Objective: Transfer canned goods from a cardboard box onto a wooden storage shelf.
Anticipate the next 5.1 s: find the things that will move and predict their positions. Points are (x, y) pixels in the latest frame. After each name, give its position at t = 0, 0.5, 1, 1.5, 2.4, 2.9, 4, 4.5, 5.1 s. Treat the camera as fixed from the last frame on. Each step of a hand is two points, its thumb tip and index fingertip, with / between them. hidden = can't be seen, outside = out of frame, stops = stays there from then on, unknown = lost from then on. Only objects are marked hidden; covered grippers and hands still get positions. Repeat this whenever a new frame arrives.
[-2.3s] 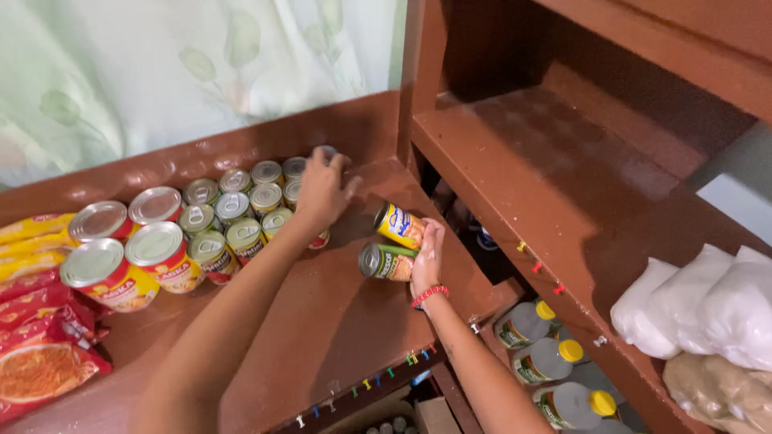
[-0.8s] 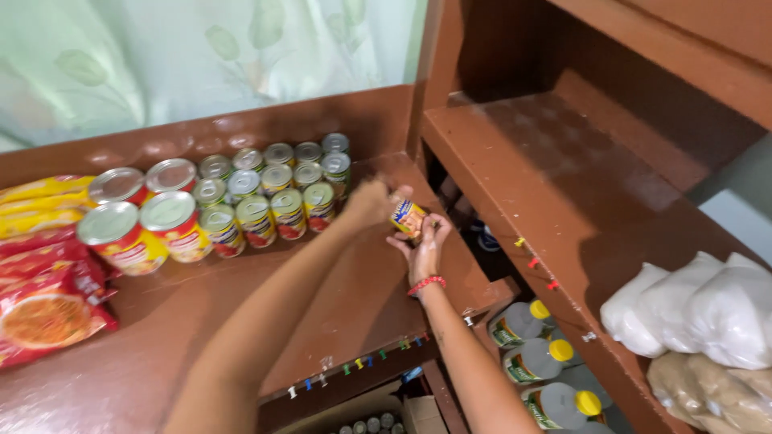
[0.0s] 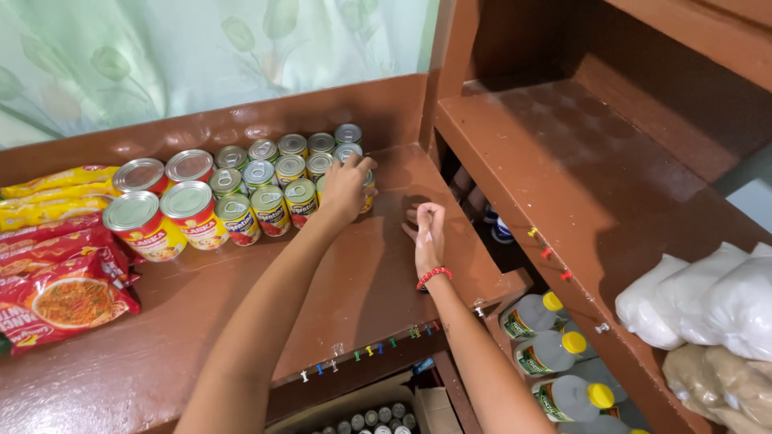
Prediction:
left hand: (372, 195)/(371, 166) (358, 245)/(352, 213) (333, 288)/(330, 262) outside outside outside outside outside outside
right hand: (424, 209)/(420, 210) (383, 226)/(384, 200) (368, 238)/(382, 202) outside outside outside outside outside outside

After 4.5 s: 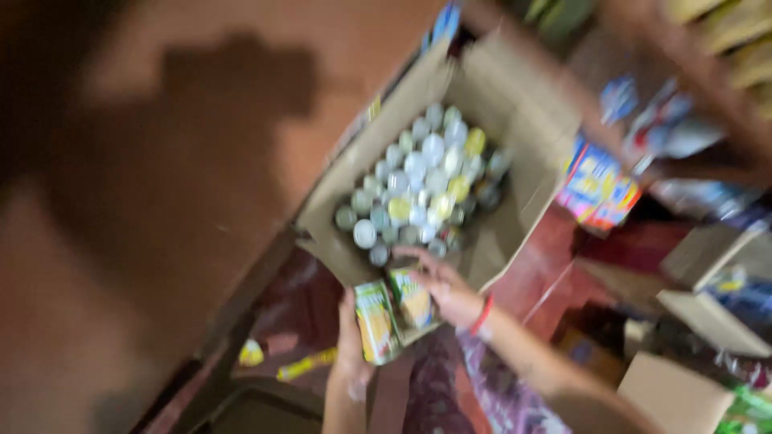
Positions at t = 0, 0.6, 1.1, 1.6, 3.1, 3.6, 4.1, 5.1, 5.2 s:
green Fresca tuna can: (376, 321) (351, 301) hidden hidden hidden outside outside hidden hidden
left hand: (344, 292)/(385, 293) (338, 300)/(363, 236) unknown
right hand: (410, 276)/(396, 255) (508, 411)/(456, 163) unknown

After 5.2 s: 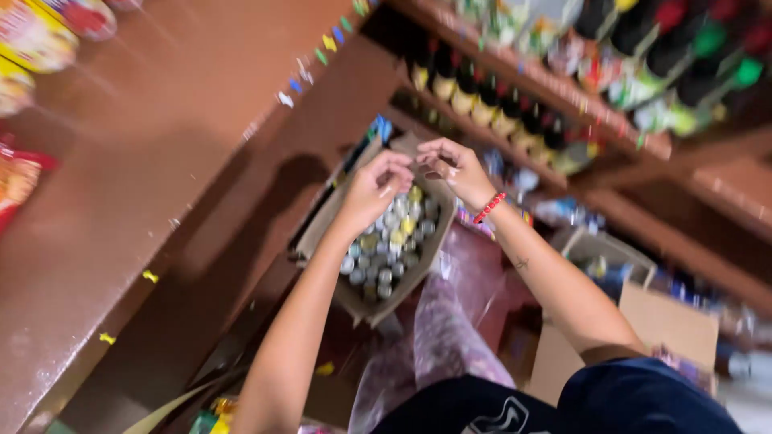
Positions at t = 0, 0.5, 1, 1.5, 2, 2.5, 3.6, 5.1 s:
green and orange Fresca can: hidden (426, 192) (426, 192) (416, 198) (394, 217) (387, 252) (372, 268) (362, 236)
yellow Argentina corned beef can: hidden hidden (405, 240) (405, 240) (405, 240) (405, 240) (402, 244) (396, 214)
left hand: (403, 174)/(408, 163) (382, 271)/(381, 259) (379, 276)/(384, 265) (378, 271)/(383, 261) (388, 244)/(374, 228) (391, 248)/(387, 246) (369, 264)/(367, 263) (347, 223)/(355, 198)
right hand: (430, 163)/(421, 151) (445, 255)/(433, 245) (419, 225)/(417, 217) (412, 213)/(409, 197) (414, 233)/(401, 224) (404, 235)/(400, 234) (412, 258)/(404, 254) (395, 238)/(398, 179)

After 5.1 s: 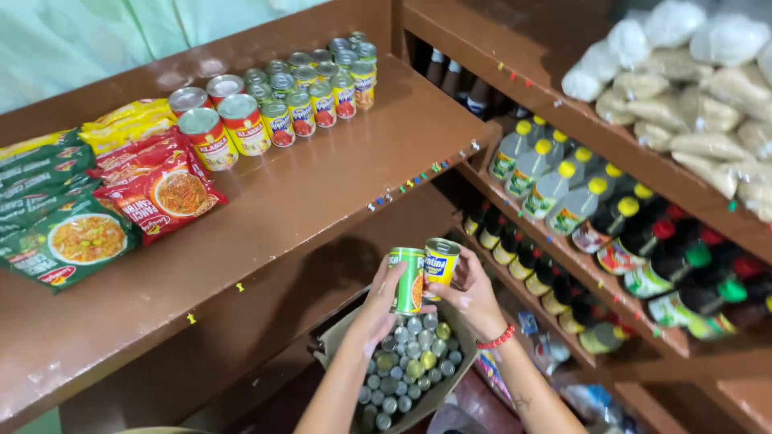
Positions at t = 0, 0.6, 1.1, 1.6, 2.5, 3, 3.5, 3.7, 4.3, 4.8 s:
green and orange Fresca can: (407, 281) (387, 184) (360, 148) (364, 148) (360, 144) (357, 146) (367, 147) (382, 126) (394, 50) (371, 42)
yellow Argentina corned beef can: (439, 268) (456, 178) (432, 131) (381, 85) (367, 77) stops
left hand: (400, 264)/(409, 254) (376, 171)/(383, 166) (348, 139)/(351, 139) (357, 139)/(348, 133) (354, 135)/(347, 133) (350, 136)/(342, 135) (347, 138)/(346, 133) (345, 131)/(347, 128) (363, 120)/(367, 121) (359, 126)/(365, 128)
right hand: (432, 291)/(446, 248) (468, 187)/(456, 164) (440, 138)/(430, 116) (382, 96)/(382, 74) (376, 88)/(380, 75) (379, 123)/(372, 116) (372, 157)/(358, 136) (382, 140)/(374, 122) (386, 66)/(398, 44) (366, 60)/(378, 39)

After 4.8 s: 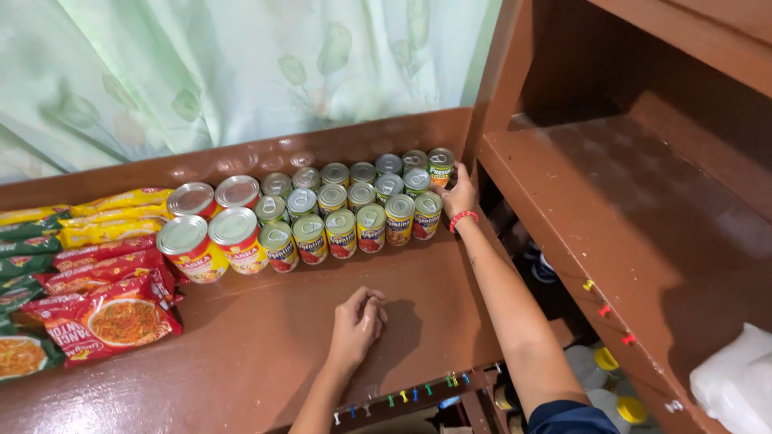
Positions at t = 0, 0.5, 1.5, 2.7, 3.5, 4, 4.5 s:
left hand: (376, 300)/(384, 301) (380, 296)/(386, 301) outside outside outside outside outside
right hand: (430, 184)/(453, 162) (462, 216)/(466, 182) outside outside outside outside outside

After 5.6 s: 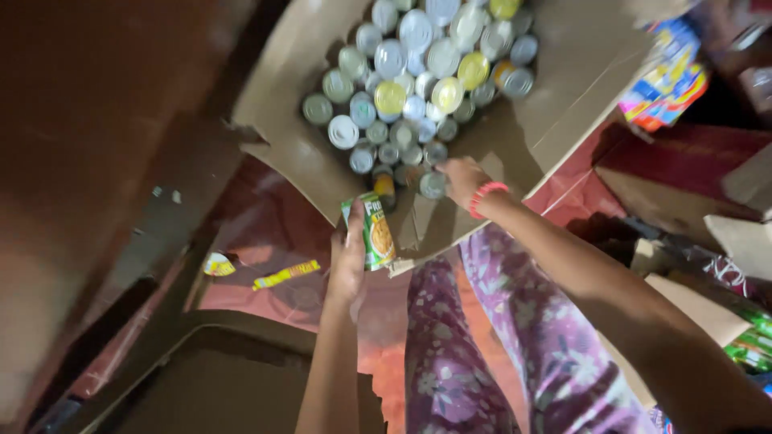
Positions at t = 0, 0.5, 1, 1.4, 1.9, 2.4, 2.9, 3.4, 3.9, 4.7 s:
green and orange Fresca can: (370, 231) (423, 318) hidden hidden hidden hidden hidden hidden hidden hidden
green and orange Fresca can: (432, 183) (578, 254) hidden hidden hidden hidden hidden hidden hidden hidden
left hand: (353, 203)/(367, 197) (342, 189)/(445, 195) unknown
right hand: (449, 178)/(440, 171) (667, 225)/(612, 193) unknown

